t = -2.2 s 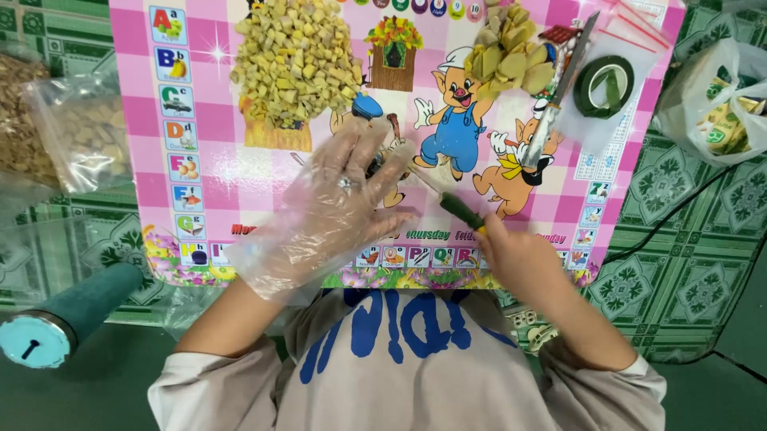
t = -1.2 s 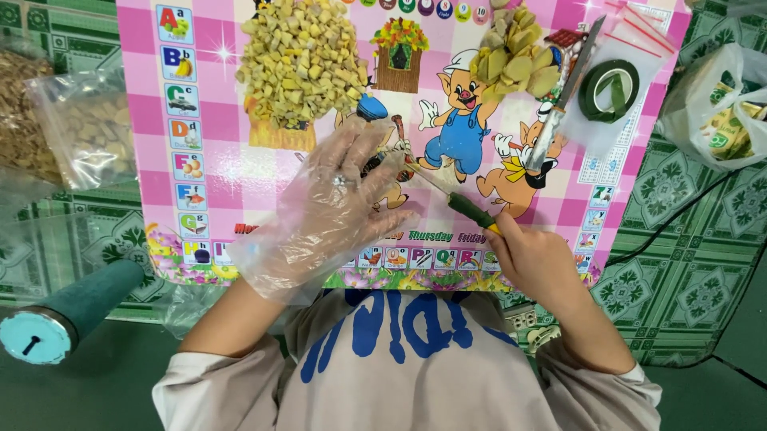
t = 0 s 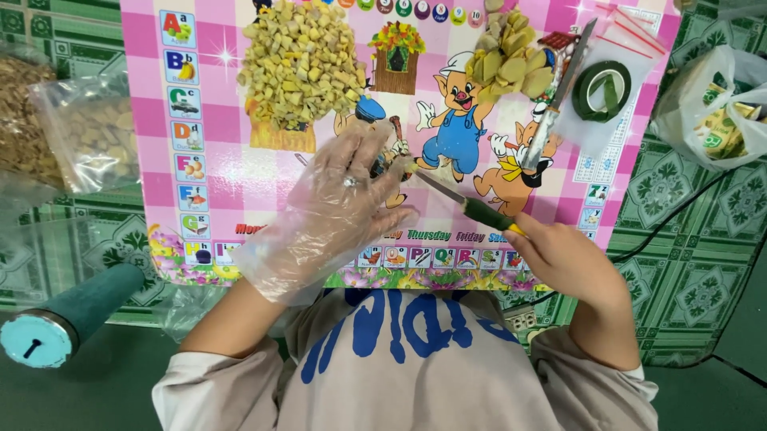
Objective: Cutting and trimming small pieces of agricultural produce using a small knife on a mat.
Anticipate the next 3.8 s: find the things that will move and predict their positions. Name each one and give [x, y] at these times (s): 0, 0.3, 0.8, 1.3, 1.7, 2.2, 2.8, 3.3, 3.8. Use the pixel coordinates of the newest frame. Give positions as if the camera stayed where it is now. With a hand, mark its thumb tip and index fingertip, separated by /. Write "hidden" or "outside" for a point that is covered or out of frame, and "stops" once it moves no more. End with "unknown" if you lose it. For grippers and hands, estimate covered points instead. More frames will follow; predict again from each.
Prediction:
small knife with green and yellow handle: [478, 211] [484, 206] [456, 205] [461, 203] [463, 203] [462, 203] [476, 212] [455, 205] [447, 205]
left hand: [414, 207]/[410, 156] [416, 208]/[400, 142] [416, 208]/[394, 146] [414, 208]/[394, 151] [416, 209]/[395, 151] [415, 208]/[412, 151] [417, 206]/[409, 146] [421, 209]/[399, 150] [415, 219]/[405, 165]
right hand: [512, 238]/[526, 244] [518, 236]/[531, 242] [488, 232]/[499, 230] [491, 231]/[506, 232] [492, 230]/[505, 219] [489, 228]/[494, 239] [508, 241]/[522, 245] [481, 230]/[494, 231] [468, 236]/[481, 237]

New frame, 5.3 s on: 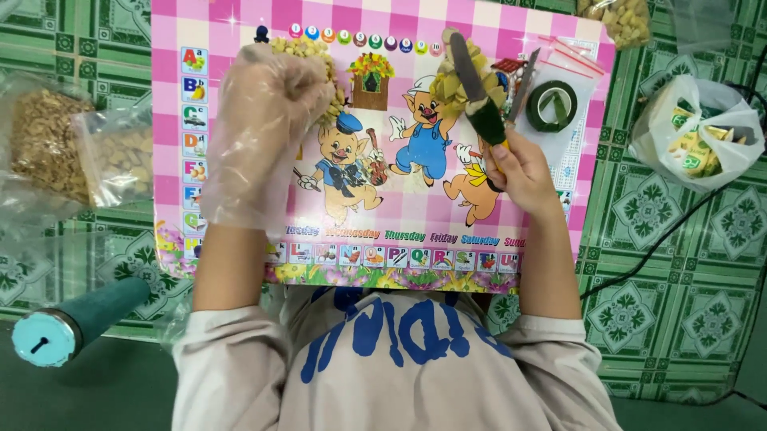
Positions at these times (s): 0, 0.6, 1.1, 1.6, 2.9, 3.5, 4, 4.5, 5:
small knife with green and yellow handle: [484, 117] [475, 119] [470, 121] [457, 125] [464, 129] [456, 130] [466, 121] [466, 125] [469, 129]
pile of diced ginger: [306, 74] [306, 74] [306, 74] [306, 74] hidden [293, 78] [300, 95] [310, 79] [294, 96]
left hand: [322, 92]/[298, 116] [299, 92]/[300, 89] [363, 173]/[367, 157] [282, 86]/[270, 83] [364, 123]/[366, 55] [350, 118]/[348, 59] [330, 160]/[318, 63] [340, 95]/[333, 86] [279, 62]/[280, 66]
right hand: [497, 147]/[482, 143] [491, 148]/[484, 157] [488, 143]/[475, 159] [474, 154]/[474, 163] [478, 157]/[476, 165] [472, 157]/[465, 160] [480, 151]/[472, 155] [478, 156]/[473, 164] [480, 156]/[472, 162]

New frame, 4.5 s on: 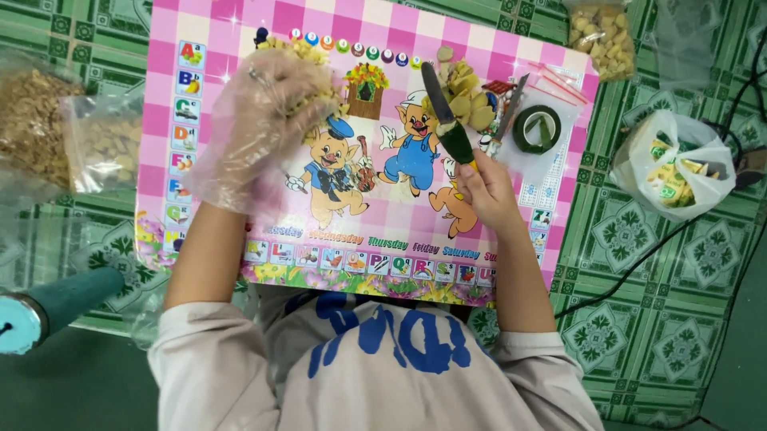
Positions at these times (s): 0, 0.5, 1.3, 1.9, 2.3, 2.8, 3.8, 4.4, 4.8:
small knife with green and yellow handle: [453, 138] [455, 141] [475, 139] [479, 134] [484, 129] [525, 104] [519, 109] [510, 112] [510, 108]
pile of diced ginger: [302, 84] [285, 98] [291, 101] [294, 90] [291, 77] [273, 88] stops
thin ginger slice: hidden hidden hidden hidden hidden hidden [408, 121] [375, 151] hidden
left hand: [331, 100]/[324, 91] [272, 64]/[273, 68] [315, 128]/[297, 47] [324, 144]/[298, 63] [319, 115]/[294, 43] [352, 104]/[339, 94] [415, 113]/[369, 136] [337, 136]/[334, 163] [388, 118]/[391, 105]
right hand: [463, 168]/[458, 175] [465, 167]/[458, 174] [480, 165]/[468, 164] [484, 161]/[473, 163] [489, 153]/[480, 160] [519, 139]/[506, 138] [520, 140]/[498, 147] [517, 143]/[497, 149] [511, 141]/[499, 145]

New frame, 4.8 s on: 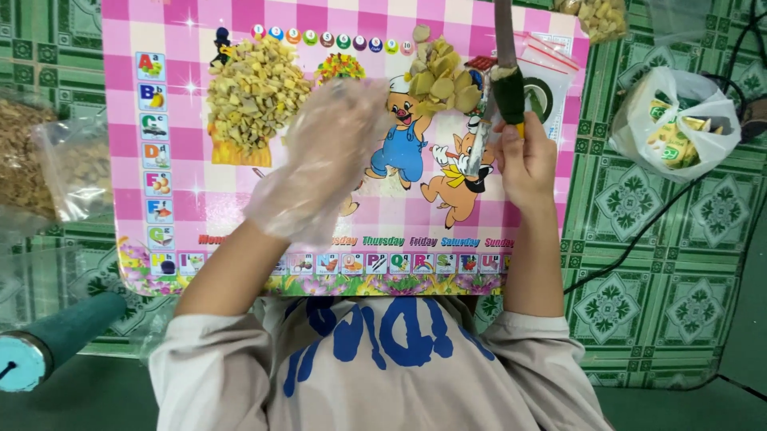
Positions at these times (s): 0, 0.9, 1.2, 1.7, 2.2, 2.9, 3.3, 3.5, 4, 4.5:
small knife with green and yellow handle: [507, 91] [498, 93] [470, 103] [406, 197] [439, 179] [431, 186] [430, 182] [423, 196] [422, 177] [397, 206]
pile of diced ginger: [256, 91] [256, 91] [256, 91] [256, 91] [256, 91] [229, 77] [236, 89] [248, 74] [248, 103] [259, 100]
thin ginger slice: hidden hidden [342, 170] [327, 165] stops
left hand: [378, 113]/[381, 98] [395, 101]/[381, 96] [348, 175]/[332, 155] [290, 147]/[286, 155] [324, 161]/[336, 121] [311, 86]/[311, 74] [306, 88]/[307, 37] [268, 84]/[276, 54] [361, 137]/[313, 66] [309, 164]/[302, 115]
right hand: [510, 126]/[498, 131] [501, 128]/[490, 130] [478, 135]/[468, 143] [434, 220]/[421, 194] [463, 216]/[455, 180] [455, 218]/[446, 183] [454, 217]/[447, 182] [447, 222]/[438, 189] [452, 211]/[438, 174] [433, 228]/[411, 200]

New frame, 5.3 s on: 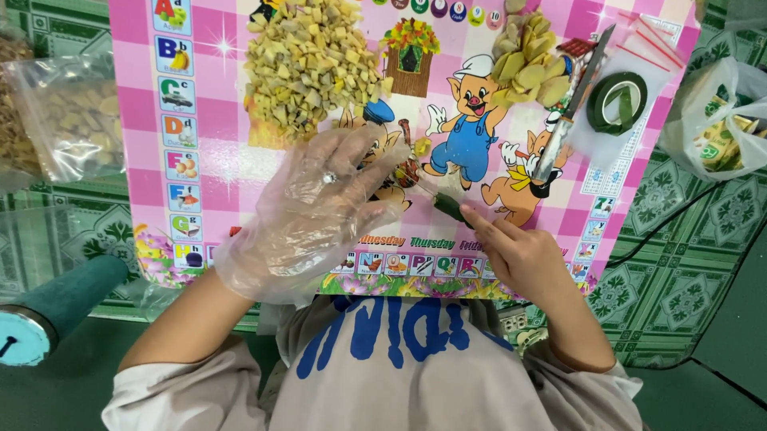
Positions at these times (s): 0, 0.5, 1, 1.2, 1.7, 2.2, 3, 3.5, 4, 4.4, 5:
small knife with green and yellow handle: [447, 206] [440, 203] [434, 209] [437, 207] [446, 209] [441, 209] [454, 219] [457, 227] [463, 228] [460, 224] [447, 225]
left hand: [392, 206]/[402, 141] [400, 191]/[407, 136] [403, 182]/[418, 163] [404, 187]/[420, 158] [410, 195]/[422, 134] [405, 192]/[427, 152] [402, 198]/[426, 149] [396, 216]/[428, 152] [395, 216]/[423, 154] [396, 211]/[420, 154] [400, 197]/[420, 154]
right hand: [486, 233]/[466, 205] [480, 246]/[458, 207] [479, 245]/[448, 213] [477, 244]/[453, 212] [478, 245]/[464, 208] [479, 248]/[456, 214] [490, 256]/[475, 218] [492, 264]/[477, 223] [498, 265]/[481, 224] [500, 263]/[480, 223] [483, 259]/[463, 228]

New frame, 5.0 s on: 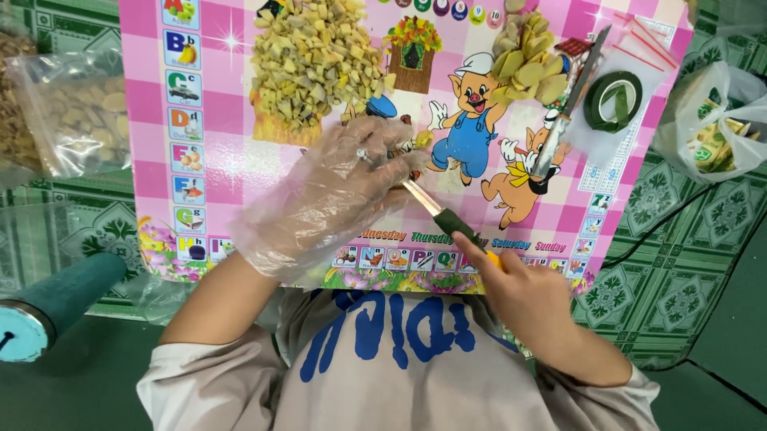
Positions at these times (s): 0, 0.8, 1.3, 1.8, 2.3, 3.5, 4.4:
small knife with green and yellow handle: [449, 223] [469, 210] [468, 217] [468, 212] [477, 223] [456, 225] [447, 220]
left hand: [404, 195]/[426, 152] [419, 198]/[419, 156] [420, 197]/[424, 149] [424, 198]/[426, 157] [427, 201]/[434, 143] [411, 180]/[426, 135] [402, 228]/[424, 145]
right hand: [485, 256]/[465, 226] [508, 242]/[486, 213] [507, 246]/[488, 219] [505, 242]/[486, 212] [517, 254]/[492, 223] [481, 278]/[474, 230] [480, 256]/[462, 227]

